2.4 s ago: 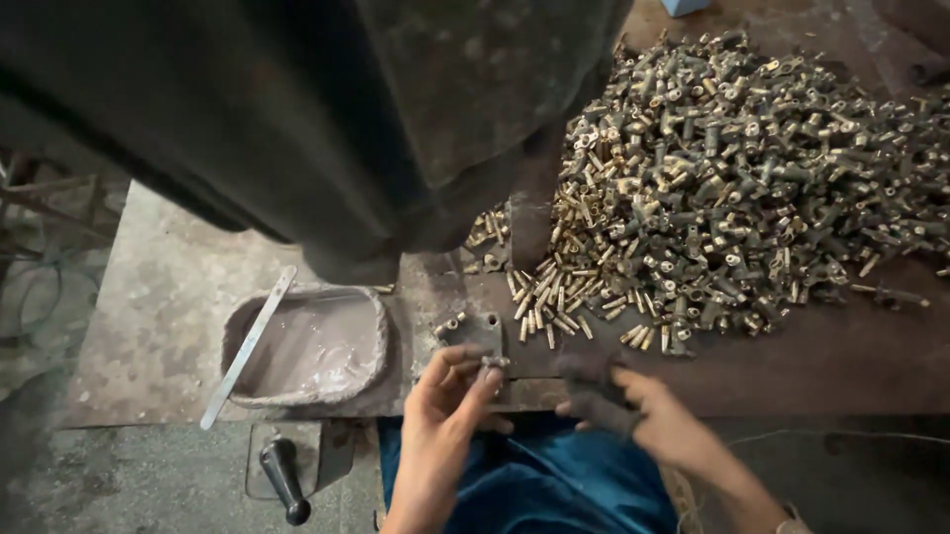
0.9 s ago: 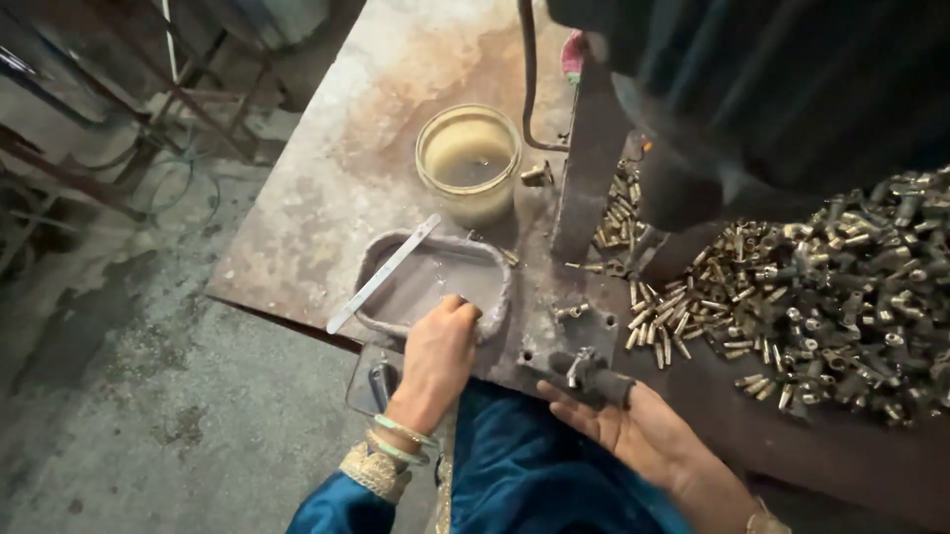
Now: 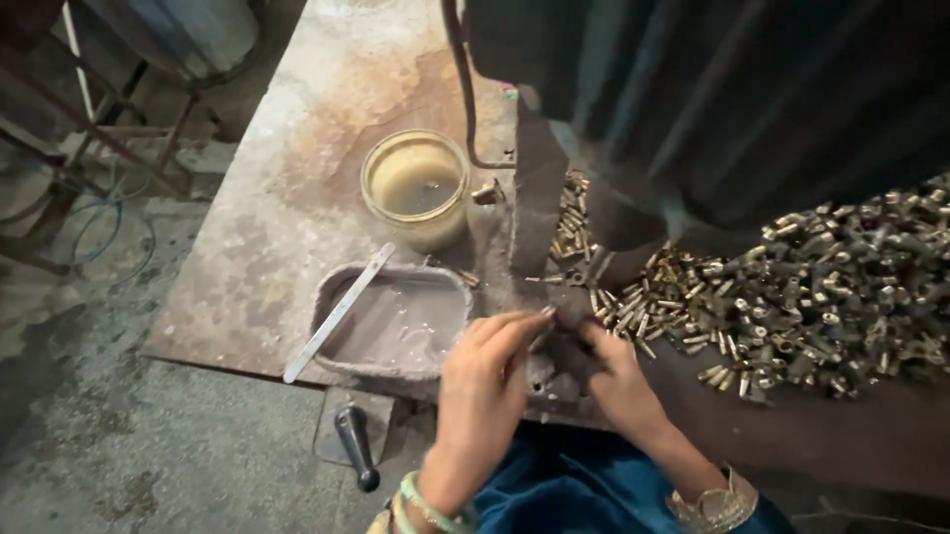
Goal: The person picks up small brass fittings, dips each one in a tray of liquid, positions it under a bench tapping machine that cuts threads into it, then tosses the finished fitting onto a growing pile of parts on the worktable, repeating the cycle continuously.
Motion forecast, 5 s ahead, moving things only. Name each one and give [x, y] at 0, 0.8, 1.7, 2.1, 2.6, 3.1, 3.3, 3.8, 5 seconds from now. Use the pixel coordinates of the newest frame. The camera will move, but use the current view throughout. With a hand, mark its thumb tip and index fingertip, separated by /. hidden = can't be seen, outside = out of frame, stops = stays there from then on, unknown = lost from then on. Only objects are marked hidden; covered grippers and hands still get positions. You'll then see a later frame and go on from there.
brass valve fitting: hidden [574, 278] [595, 275] [597, 259] [596, 275] [592, 284] [593, 285] [596, 285] [587, 272]
brass valve fitting: hidden hidden [638, 413] [601, 391] [556, 363] stops
small brass pin: hidden hidden hidden hidden hidden hidden [441, 359] [456, 347] hidden
left hand: [524, 348]/[547, 320] [698, 339]/[706, 318] [623, 430]/[630, 399] [565, 405]/[581, 357] [618, 415]/[611, 396] [579, 436]/[586, 409] [447, 382]/[456, 361] [444, 351]/[447, 339] [545, 394]/[537, 384]
right hand: [568, 355]/[558, 321] [612, 326]/[603, 285] [614, 298]/[583, 275] [613, 293]/[588, 268] [612, 295]/[589, 269] [612, 315]/[599, 280] [610, 323]/[600, 285] [608, 330]/[589, 283] [599, 322]/[586, 281]

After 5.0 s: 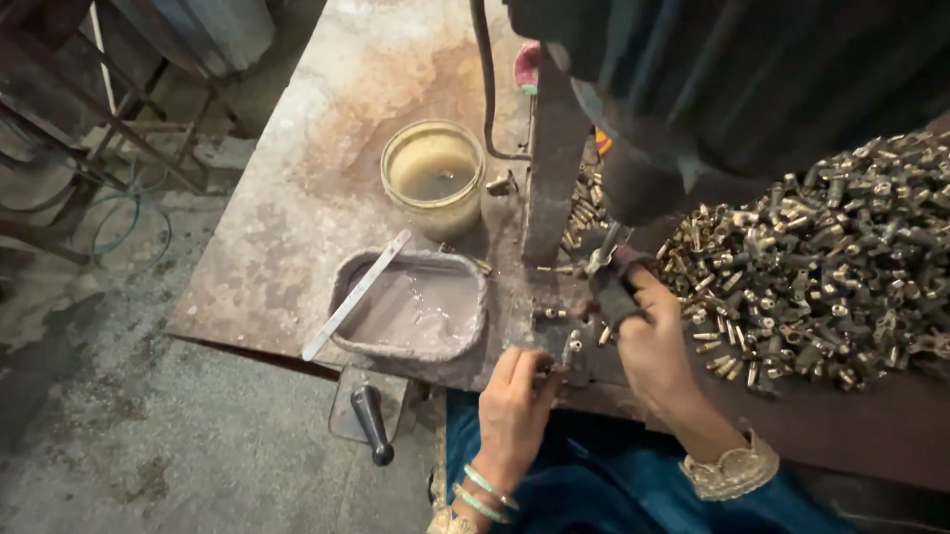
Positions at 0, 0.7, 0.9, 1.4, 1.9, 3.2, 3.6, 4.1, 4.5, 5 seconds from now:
brass valve fitting: [600, 260] [599, 263] [601, 264] [598, 276] [553, 310] hidden hidden hidden hidden hidden
brass valve fitting: [549, 313] [530, 329] [526, 341] hidden hidden [582, 281] [574, 273] [582, 267] [584, 268] [603, 271]
left hand: [557, 376]/[550, 366] [537, 346]/[530, 318] [531, 356]/[523, 326] [574, 306]/[576, 269] [528, 316]/[534, 293] [607, 366]/[621, 334] [739, 341]/[738, 311] [562, 372]/[551, 351] [625, 363]/[623, 350] [448, 347]/[461, 333]
right hand: [611, 308]/[598, 268] [612, 308]/[596, 273] [610, 306]/[593, 271] [610, 320]/[596, 284] [627, 395]/[596, 355] [618, 302]/[603, 276] [600, 304]/[592, 273] [607, 284]/[583, 259] [614, 290]/[597, 273] [618, 309]/[603, 282]

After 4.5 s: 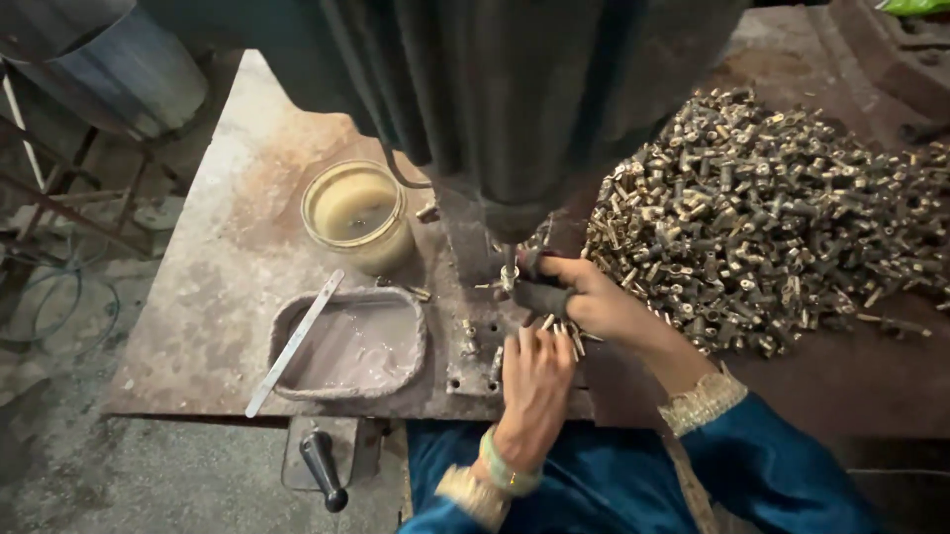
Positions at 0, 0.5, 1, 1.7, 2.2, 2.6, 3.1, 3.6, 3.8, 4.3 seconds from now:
brass valve fitting: [508, 276] [519, 277] [518, 280] [513, 281] [517, 265] [511, 277] [521, 279] [500, 330] [389, 239] hidden
brass valve fitting: [469, 338] [469, 338] [469, 338] [469, 338] [460, 344] [453, 349] [466, 340] [476, 333] [480, 330] [501, 274]
left hand: [559, 360]/[556, 348] [384, 377]/[394, 360] [398, 376]/[404, 363] [488, 400]/[483, 384] [477, 336]/[465, 326] [465, 368]/[451, 344] [451, 308]/[425, 278] [485, 342]/[481, 321] [387, 262]/[382, 236] [506, 297]/[492, 266]
right hand: [531, 294]/[515, 281] [539, 312]/[522, 288] [535, 314]/[511, 293] [537, 310]/[533, 287] [541, 314]/[518, 273] [520, 300]/[500, 277] [537, 299]/[524, 277] [545, 381]/[528, 354] [559, 380]/[520, 354] [527, 306]/[517, 272]

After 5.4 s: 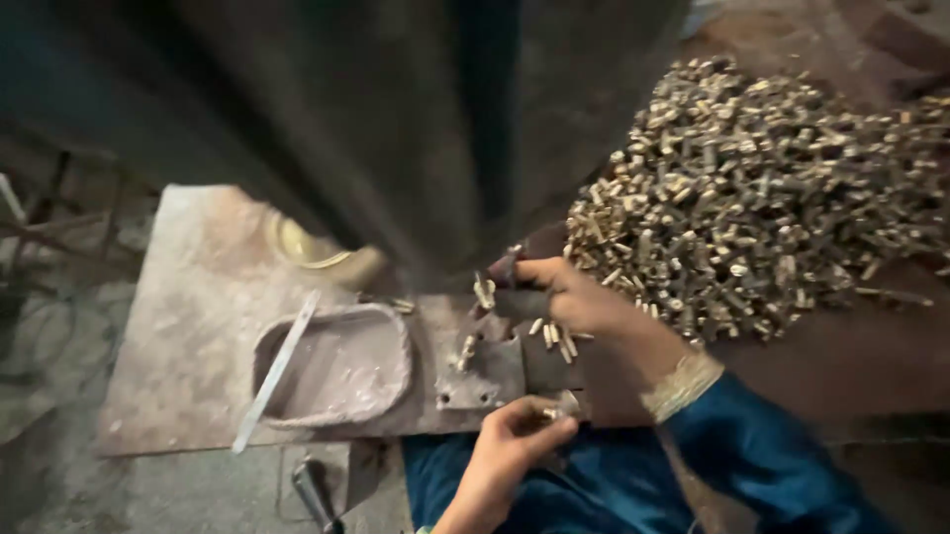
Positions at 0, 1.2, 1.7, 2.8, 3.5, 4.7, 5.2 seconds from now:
brass valve fitting: [484, 292] [489, 287] [483, 303] [474, 297] [469, 300] [317, 263] hidden
brass valve fitting: [466, 352] [466, 352] [466, 352] [442, 365] [437, 380] [455, 345] [474, 291]
brass valve fitting: [558, 409] [442, 376] stops
small brass pin: hidden [467, 413] [374, 399] hidden hidden hidden hidden
left hand: [566, 422]/[567, 415] [455, 435]/[459, 416] [365, 411]/[372, 393] [441, 378]/[428, 365] [433, 399]/[420, 368] [334, 304]/[313, 277] [455, 322]/[437, 293]
right hand: [499, 308]/[480, 296] [516, 326]/[496, 296] [496, 332]/[480, 301] [484, 327]/[466, 298] [481, 320]/[464, 292] [529, 400]/[488, 372] [494, 330]/[478, 288]

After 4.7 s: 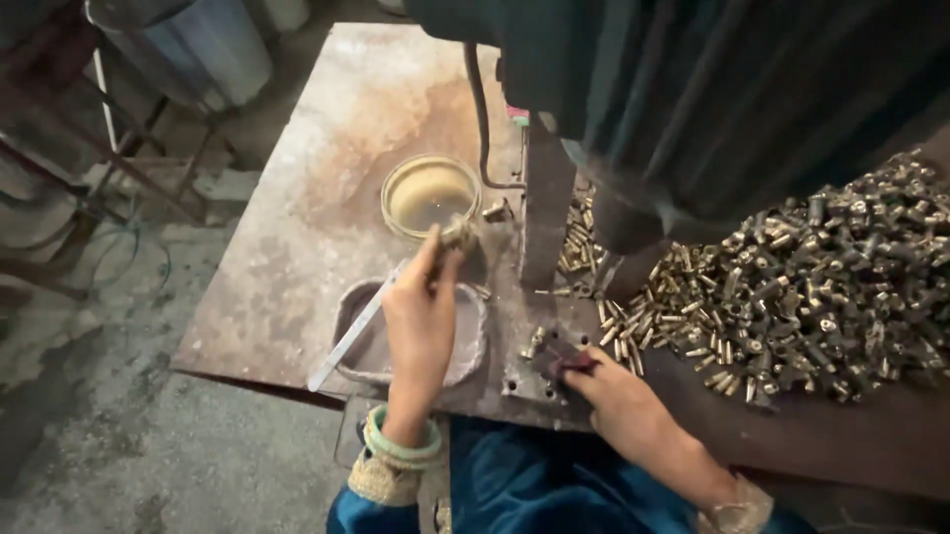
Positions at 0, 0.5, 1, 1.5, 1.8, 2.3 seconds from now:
brass valve fitting: [534, 344] [580, 292] [555, 304] [566, 294] stops
left hand: [463, 275]/[449, 245] [581, 314]/[569, 283] [680, 385]/[700, 358] [659, 379]/[654, 361] [541, 419]/[552, 382] [631, 400]/[635, 384]
right hand: [605, 412]/[569, 375] [590, 335]/[580, 292] [591, 344]/[581, 301] [595, 318]/[578, 289] [593, 317]/[570, 299] [598, 317]/[577, 281]

